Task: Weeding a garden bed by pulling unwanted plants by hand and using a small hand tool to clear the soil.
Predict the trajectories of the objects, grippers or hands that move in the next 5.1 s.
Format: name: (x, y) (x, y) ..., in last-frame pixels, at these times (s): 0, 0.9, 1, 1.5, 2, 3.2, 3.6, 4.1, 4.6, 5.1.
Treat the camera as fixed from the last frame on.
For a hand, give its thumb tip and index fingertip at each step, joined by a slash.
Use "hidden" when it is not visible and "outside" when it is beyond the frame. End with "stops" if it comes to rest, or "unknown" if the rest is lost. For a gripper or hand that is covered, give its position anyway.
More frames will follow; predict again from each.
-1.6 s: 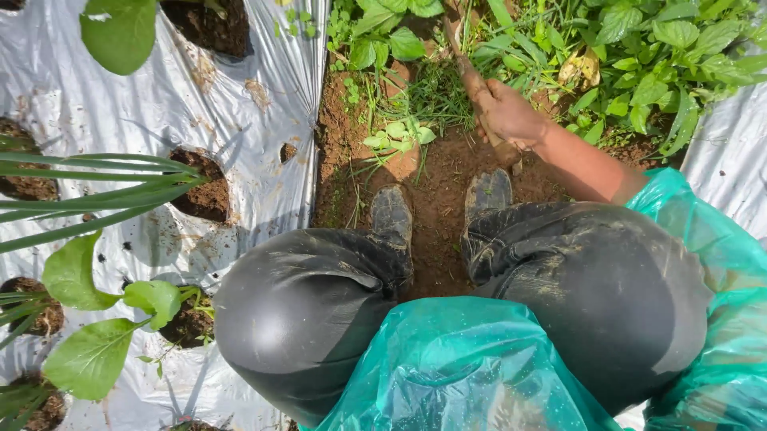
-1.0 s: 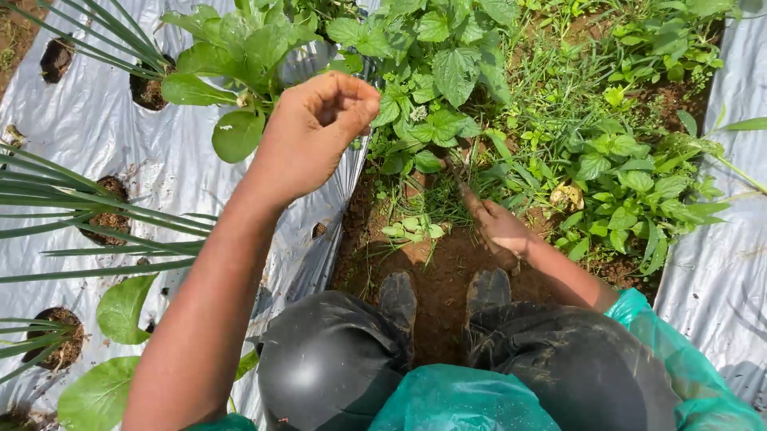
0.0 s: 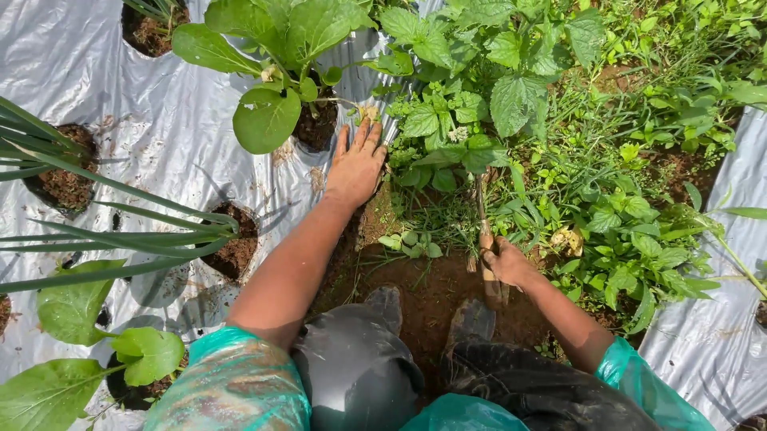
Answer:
left hand: (369, 169)/(382, 149) (384, 171)/(379, 150) (385, 172)/(379, 150) (384, 175)/(383, 152) (382, 174)/(383, 154) (382, 166)/(382, 152) (386, 167)/(382, 150) (388, 166)/(391, 137) stops
right hand: (480, 258)/(491, 247) (500, 281)/(517, 277) (497, 282)/(517, 275) (530, 253)/(545, 247) (477, 191)/(493, 179) (481, 199)/(492, 193) (495, 202)/(506, 197) (459, 156)/(475, 154) (455, 160)/(471, 161) (447, 159)/(455, 158)

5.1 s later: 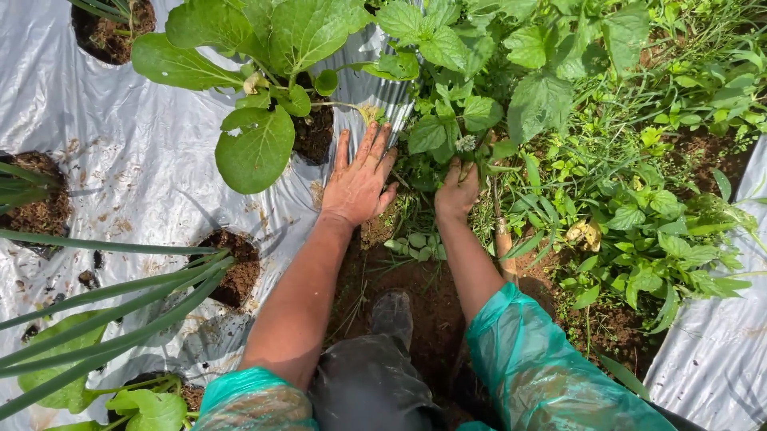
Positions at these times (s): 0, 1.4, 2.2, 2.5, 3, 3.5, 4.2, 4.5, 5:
small knife with yellowish handle: hidden hidden hidden (435, 180) (458, 180) (453, 175) (448, 169) (456, 180) (488, 179)
left hand: (396, 183)/(394, 149) (395, 188)/(395, 152) (394, 186)/(393, 151) (397, 187)/(392, 152) (396, 186)/(392, 151) (392, 186)/(389, 158) (396, 188)/(389, 161) (395, 188)/(382, 163) (418, 171)/(403, 160)
right hand: (454, 164)/(463, 161) (418, 178)/(425, 174) (417, 184)/(421, 189) (425, 195)/(428, 189) (443, 186)/(441, 186) (394, 163)/(406, 155) (436, 183)/(434, 190) (444, 184)/(441, 185) (477, 198)/(485, 182)

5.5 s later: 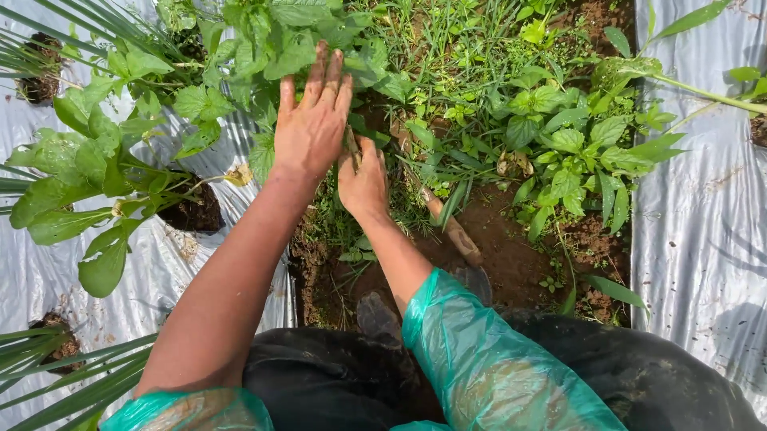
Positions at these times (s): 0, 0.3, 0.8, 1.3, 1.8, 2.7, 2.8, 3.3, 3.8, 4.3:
small knife with yellowish handle: (351, 141) (334, 138) (330, 138) (321, 141) (319, 137) (320, 129) (322, 128) (320, 125) (325, 138) (325, 119)
bunch of broad-leaved weeds: (282, 72) (235, 92) (233, 127) (243, 131) (245, 131) (251, 133) (252, 131) (255, 128) (247, 121) (256, 125)
left hand: (331, 121)/(346, 68) (271, 113)/(265, 66) (274, 110)/(280, 125) (287, 116)/(290, 123) (291, 119)/(299, 123) (278, 110)/(290, 89) (282, 108)/(294, 97) (289, 104)/(299, 94) (293, 94)/(292, 90) (306, 84)/(297, 76)
right hand: (345, 156)/(354, 140) (338, 151)/(339, 141) (336, 152)/(334, 142) (330, 157)/(329, 145) (324, 150)/(322, 141) (326, 144)/(326, 132) (328, 144)/(328, 131) (322, 139)/(324, 125) (330, 150)/(330, 138) (330, 135)/(332, 117)

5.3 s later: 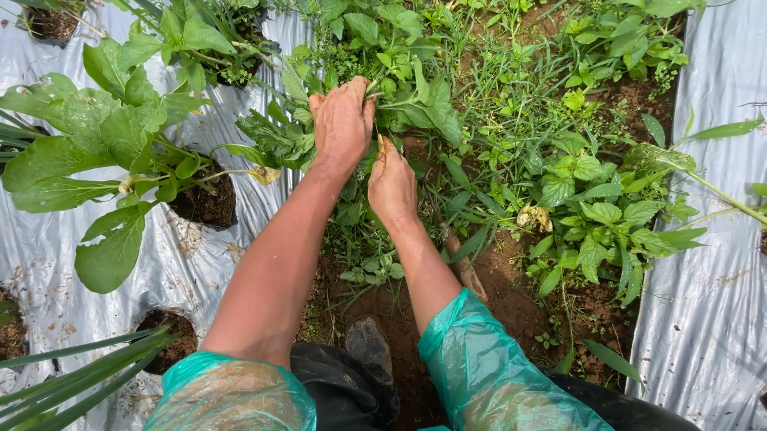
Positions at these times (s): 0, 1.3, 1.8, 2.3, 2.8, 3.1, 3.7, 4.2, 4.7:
small knife with yellowish handle: (380, 144) (373, 152) (366, 148) (357, 136) (350, 122) (346, 116) (338, 120) stops
bunch of broad-leaved weeds: (308, 120) (277, 153) (278, 156) (283, 158) (295, 160) (305, 160) (303, 163) stops
left hand: (366, 104)/(365, 103) (311, 138)/(314, 135) (323, 152)/(321, 146) (331, 157)/(330, 158) (332, 150)/(340, 144) (337, 141)/(344, 140) (336, 141)/(345, 141) (331, 144)/(340, 146) (339, 158)/(342, 158)
right hand: (382, 163)/(385, 140) (372, 166)/(370, 154) (366, 165)/(365, 152) (354, 150)/(353, 134) (364, 136)/(353, 122) (359, 128)/(349, 118) (347, 135)/(343, 121) (345, 137)/(342, 123) (341, 138)/(336, 125)

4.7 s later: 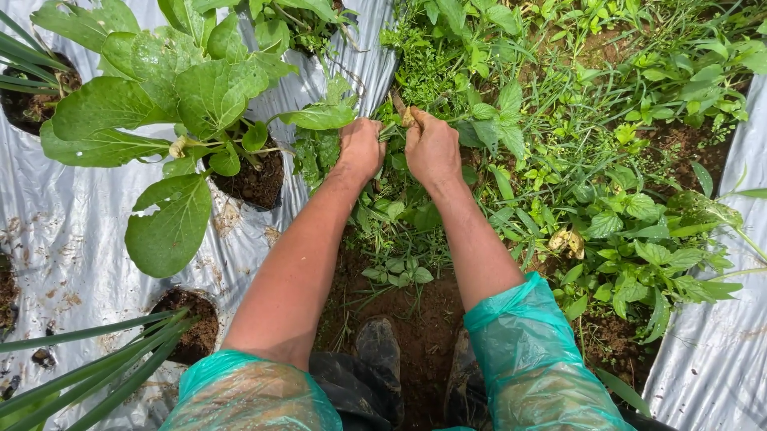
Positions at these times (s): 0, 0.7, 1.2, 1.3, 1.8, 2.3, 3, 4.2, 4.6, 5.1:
small knife with yellowish handle: (406, 115) (406, 111) (406, 111) (406, 111) (405, 108) (399, 108) (398, 107) (424, 130) (438, 151) (442, 154)
bunch of broad-leaved weeds: (336, 146) (337, 147) (336, 148) (336, 148) (337, 149) (334, 147) (336, 147) (333, 151) (335, 154) (360, 170)
left hand: (381, 147)/(383, 148) (380, 150)/(383, 148) (381, 149)/(382, 146) (382, 150)/(383, 146) (385, 152)/(383, 144) (383, 160)/(381, 152) (382, 153)/(378, 149) (382, 159)/(385, 152) (382, 165)/(381, 166) (409, 177)/(408, 166)
right hand: (412, 132)/(405, 116) (411, 118)/(405, 111) (408, 123)/(403, 118) (408, 124)/(402, 118) (408, 123)/(404, 115) (397, 122)/(394, 114) (397, 122)/(395, 114) (430, 149)/(429, 134) (445, 176)/(443, 159) (450, 175)/(446, 158)

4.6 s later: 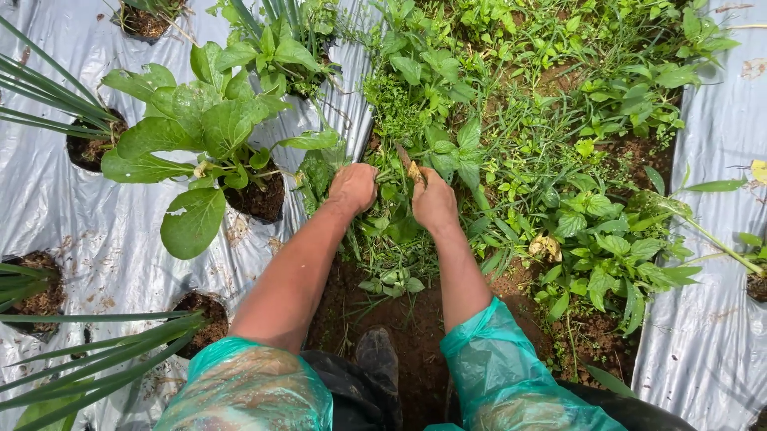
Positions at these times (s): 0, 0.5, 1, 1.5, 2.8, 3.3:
small knife with yellowish handle: (412, 169) (417, 171) (410, 170) (443, 161) (420, 160) (411, 163)
bunch of broad-leaved weeds: (331, 182) (350, 191) (359, 201) (371, 225) stops
left hand: (373, 190)/(372, 191) (393, 196)/(393, 187) (404, 189)/(400, 188) (425, 158)/(400, 160) (397, 177)/(393, 183) (391, 184)/(391, 190)
right hand: (419, 189)/(419, 176) (424, 188)/(421, 175) (421, 185)/(417, 171) (451, 172)/(442, 158) (432, 172)/(423, 158) (423, 176)/(415, 163)

